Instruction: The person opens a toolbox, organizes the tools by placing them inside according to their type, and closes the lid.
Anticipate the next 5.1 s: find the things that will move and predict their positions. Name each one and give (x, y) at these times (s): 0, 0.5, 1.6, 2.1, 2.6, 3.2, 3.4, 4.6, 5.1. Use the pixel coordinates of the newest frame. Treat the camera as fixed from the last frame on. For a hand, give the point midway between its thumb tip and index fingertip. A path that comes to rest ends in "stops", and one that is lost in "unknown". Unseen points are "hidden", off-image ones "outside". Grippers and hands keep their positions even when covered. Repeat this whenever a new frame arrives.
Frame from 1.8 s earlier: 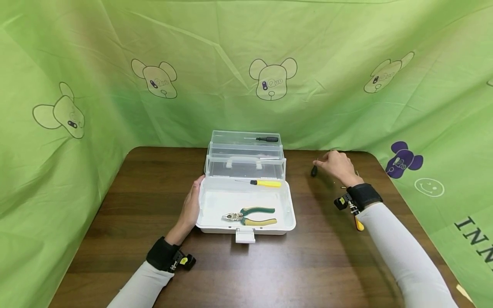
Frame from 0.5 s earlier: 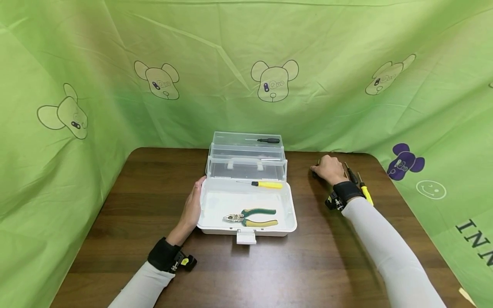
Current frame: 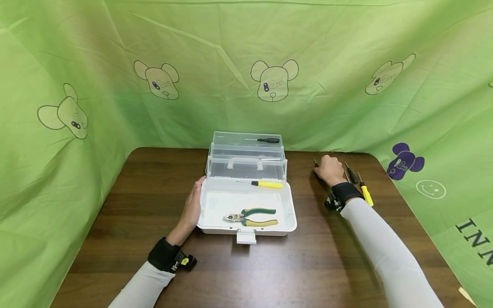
small black screwdriver: (317, 169) (316, 169) (316, 172) (314, 166) (306, 152) (292, 137) (285, 136) (263, 140) (261, 141)
right hand: (325, 170) (327, 172) (325, 176) (321, 167) (315, 154) (300, 138) (294, 137) (270, 141) (269, 143)

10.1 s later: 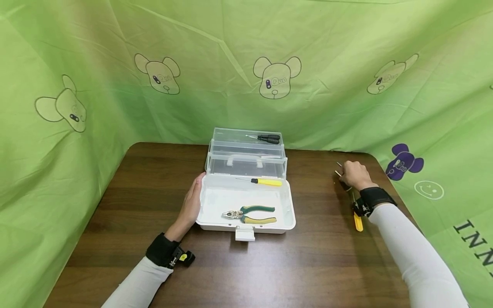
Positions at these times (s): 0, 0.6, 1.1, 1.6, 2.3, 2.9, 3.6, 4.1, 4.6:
silver hex key: (342, 178) (338, 176) (331, 166) (319, 156) (294, 145) (271, 145) (267, 149) (267, 152) (268, 154)
right hand: (350, 178) (346, 176) (337, 165) (327, 156) (301, 144) (278, 144) (276, 149) (275, 151) (272, 147)

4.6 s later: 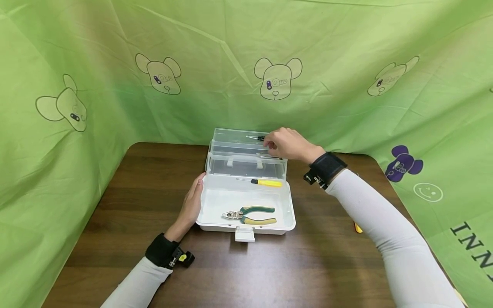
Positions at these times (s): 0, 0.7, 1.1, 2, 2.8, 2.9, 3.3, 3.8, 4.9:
yellow-handled screwdriver: (357, 227) (357, 227) (357, 227) (357, 227) (357, 227) (357, 227) (357, 227) (353, 209) (332, 188)
right hand: (273, 148) (286, 142) (302, 139) (335, 157) (354, 187) (356, 192) (363, 210) (361, 217) (343, 194)

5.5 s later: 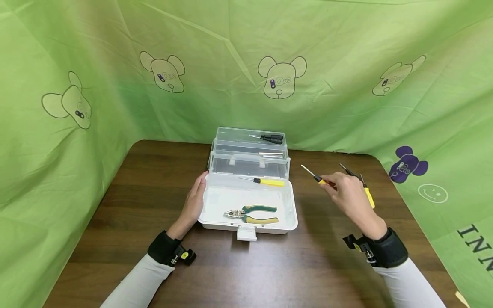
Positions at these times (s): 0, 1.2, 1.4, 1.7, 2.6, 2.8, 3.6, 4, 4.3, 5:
yellow-handled screwdriver: (322, 182) (281, 171) (274, 169) (268, 170) (263, 176) stops
right hand: (326, 182) (285, 173) (279, 172) (273, 172) (267, 175) (268, 175) (282, 171) (306, 167) (329, 169) (365, 178)

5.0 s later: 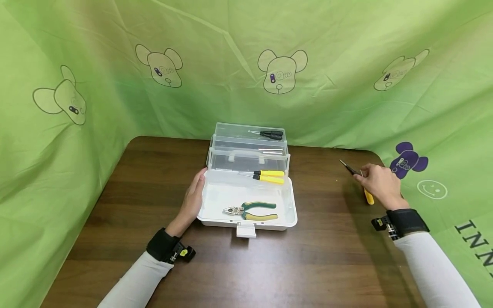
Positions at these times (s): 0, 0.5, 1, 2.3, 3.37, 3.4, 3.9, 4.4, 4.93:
yellow-handled screwdriver: (367, 193) (366, 190) (367, 190) (369, 189) (332, 182) (330, 182) (309, 182) (284, 178) (268, 177)
right hand: (365, 174) (373, 189) (375, 191) (376, 190) (338, 185) (336, 185) (313, 185) (289, 181) (272, 181)

